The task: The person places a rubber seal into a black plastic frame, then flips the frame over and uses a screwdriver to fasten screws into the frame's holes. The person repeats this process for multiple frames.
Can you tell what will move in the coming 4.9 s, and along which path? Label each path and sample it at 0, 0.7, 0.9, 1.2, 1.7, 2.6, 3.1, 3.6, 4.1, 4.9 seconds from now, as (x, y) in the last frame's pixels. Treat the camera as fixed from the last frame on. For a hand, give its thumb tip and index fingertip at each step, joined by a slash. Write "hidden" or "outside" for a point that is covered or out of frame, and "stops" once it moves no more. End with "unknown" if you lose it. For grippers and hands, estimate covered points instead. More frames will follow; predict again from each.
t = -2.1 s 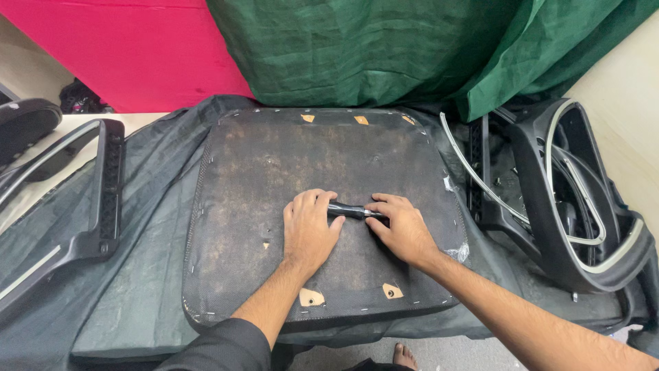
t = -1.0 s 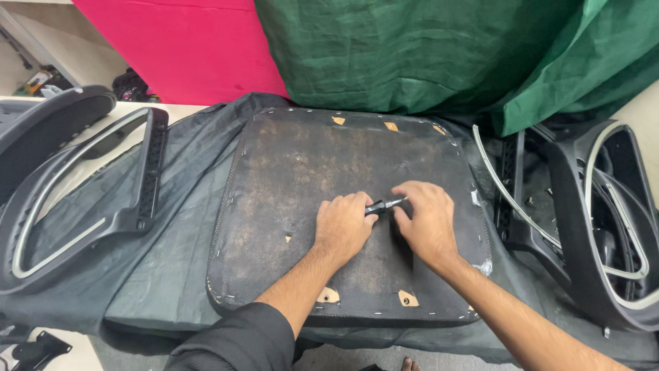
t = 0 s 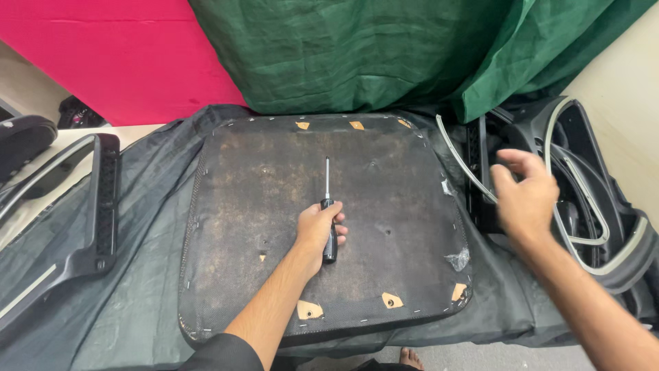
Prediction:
black-handled screwdriver: (328, 210) (328, 211) (329, 212) (321, 212) (268, 249) (220, 179) (246, 175) (368, 213) (425, 236) (435, 239)
black plastic armrest frame: (579, 196) (575, 198) (597, 183) (555, 172) (377, 163) (314, 207) (318, 209) (311, 208) (313, 208) (310, 200)
pale grey rubber seal strip: (557, 214) (573, 183) (602, 168) (547, 99) (472, 186) (352, 326) (383, 267) (384, 270) (384, 270) (379, 243)
left hand: (338, 204)/(339, 212) (338, 205)/(341, 212) (337, 208)/(340, 214) (332, 206)/(333, 209) (268, 177)/(297, 183) (248, 172)/(235, 192) (265, 174)/(251, 165) (391, 221)/(379, 208) (395, 288)/(351, 244) (389, 252)/(377, 243)
right hand: (495, 167)/(503, 156) (541, 200)/(561, 207) (564, 206)/(582, 210) (542, 225)/(556, 224) (500, 140)/(438, 153) (372, 227)/(366, 237) (384, 237)/(380, 240) (380, 194)/(363, 199) (416, 209)/(411, 213) (383, 236)/(396, 215)

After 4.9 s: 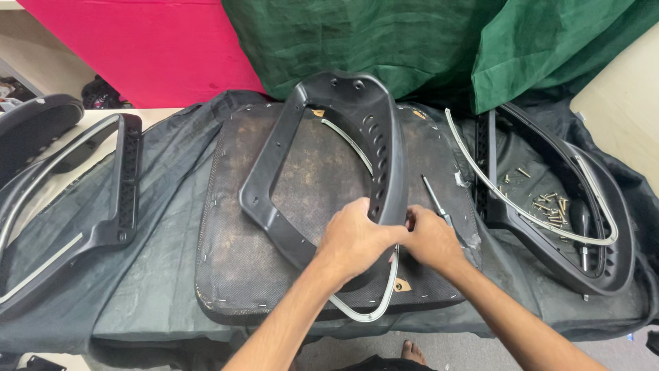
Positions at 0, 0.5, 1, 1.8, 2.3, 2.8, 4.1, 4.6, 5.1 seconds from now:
black plastic armrest frame: (327, 183) (296, 156) (329, 194) (324, 194) (328, 194) (319, 191) stops
pale grey rubber seal strip: (391, 232) (456, 162) (387, 187) (298, 233) (297, 231) (286, 227) (291, 217) stops
left hand: (403, 237)/(390, 230) (333, 167)/(329, 152) (366, 270)/(362, 288) (292, 212)/(285, 220) (292, 208)/(267, 193) (395, 266)/(384, 224) (388, 287)/(367, 293) (384, 283)/(364, 288) (382, 282)/(367, 287)
right hand: (394, 227)/(408, 207) (452, 165)/(453, 169) (390, 196)/(388, 194) (393, 216)/(398, 195) (395, 207)/(402, 196) (391, 190)/(390, 189) (391, 168)/(389, 184) (390, 168)/(388, 182) (390, 183)/(385, 197)

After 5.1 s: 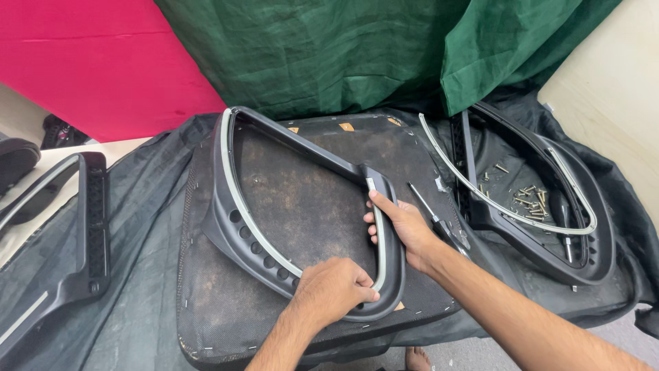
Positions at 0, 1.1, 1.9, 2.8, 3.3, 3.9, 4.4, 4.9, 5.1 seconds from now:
black plastic armrest frame: (303, 213) (301, 186) (314, 184) (323, 199) (325, 199) (332, 199) (352, 214) (356, 210) (355, 209)
pale grey rubber seal strip: (270, 248) (284, 225) (293, 218) (327, 239) (331, 237) (335, 240) (336, 246) (348, 241) (347, 240)
left hand: (376, 298)/(360, 305) (384, 246)/(381, 241) (367, 248)/(366, 243) (357, 250)/(356, 245) (353, 247)/(345, 241) (339, 244)/(337, 240) (254, 194)/(206, 161) (240, 175)/(242, 180) (234, 172)/(238, 180)
right hand: (372, 193)/(370, 208) (391, 235)/(385, 213) (400, 233)/(395, 209) (367, 250)/(362, 242) (365, 249)/(359, 240) (360, 248)/(354, 246) (344, 252)/(336, 252) (277, 216)/(276, 228) (278, 216)/(272, 227)

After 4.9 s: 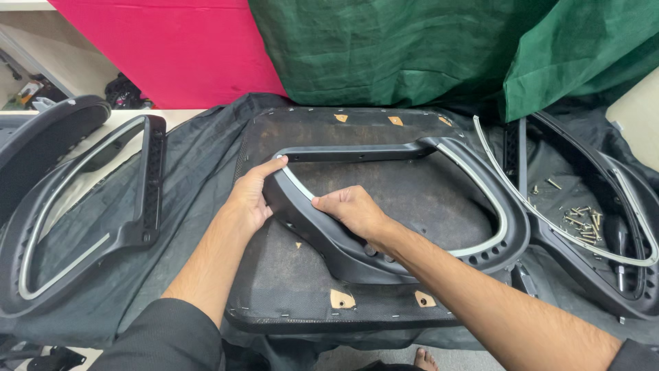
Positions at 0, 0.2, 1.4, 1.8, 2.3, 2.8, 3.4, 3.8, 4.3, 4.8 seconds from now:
black plastic armrest frame: (393, 208) (393, 207) (381, 213) (358, 214) (362, 211) (356, 209) (359, 210) (357, 210) (359, 208) (351, 208)
pale grey rubber seal strip: (381, 237) (380, 236) (362, 244) (342, 252) (347, 252) (338, 247) (340, 245) (340, 246) (342, 246) (334, 243)
left hand: (284, 158)/(284, 163) (279, 154)/(279, 164) (409, 273)/(384, 262) (343, 257)/(340, 248) (361, 264)/(346, 254) (406, 283)/(353, 263) (410, 283)/(356, 265) (410, 234)/(361, 250) (409, 240)/(365, 254) (459, 276)/(442, 272)
right hand: (316, 202)/(312, 214) (317, 202)/(309, 213) (395, 227)/(417, 255) (375, 241)/(403, 265) (391, 227)/(404, 248) (421, 165)/(419, 191) (431, 185)/(435, 207) (436, 192)/(442, 215) (439, 195)/(439, 211) (447, 210)/(439, 223)

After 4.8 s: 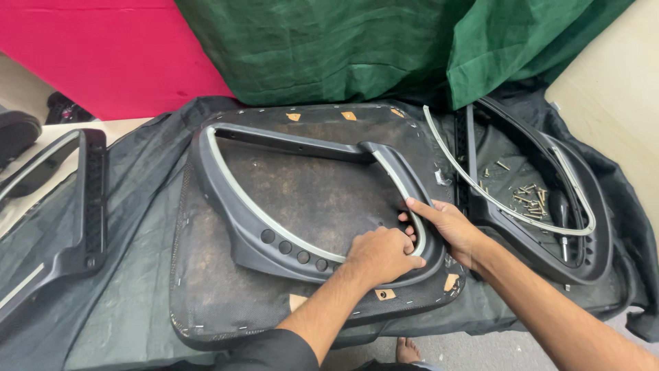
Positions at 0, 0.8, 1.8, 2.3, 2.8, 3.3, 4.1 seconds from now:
right hand: (408, 200)/(403, 214) (413, 207)/(411, 219) (422, 257)/(417, 234) (423, 251)/(417, 234) (423, 251)/(415, 231) (421, 258)/(413, 231) (421, 253)/(415, 233)

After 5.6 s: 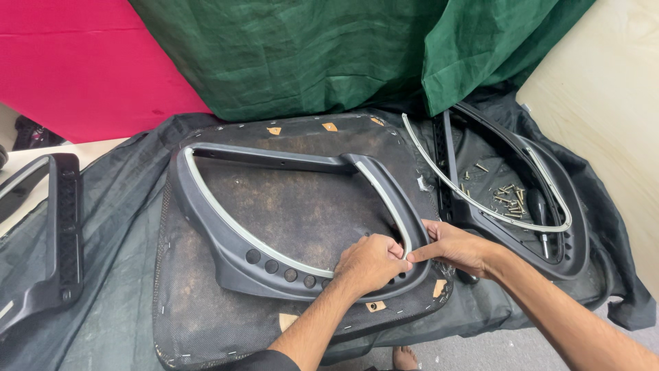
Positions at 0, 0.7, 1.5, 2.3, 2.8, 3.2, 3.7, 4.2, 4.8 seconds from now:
left hand: (410, 269)/(401, 264) (409, 269)/(401, 265) (411, 269)/(401, 265) (406, 275)/(400, 264) (404, 273)/(399, 265) (403, 275)/(398, 262) (405, 274)/(389, 278) (406, 275)/(388, 284) (387, 271)/(372, 273)
right hand: (409, 261)/(402, 243) (408, 259)/(401, 242) (407, 260)/(402, 243) (409, 262)/(400, 244) (408, 263)/(403, 243) (408, 265)/(400, 242) (408, 267)/(401, 243) (408, 268)/(401, 243) (404, 242)/(401, 236)

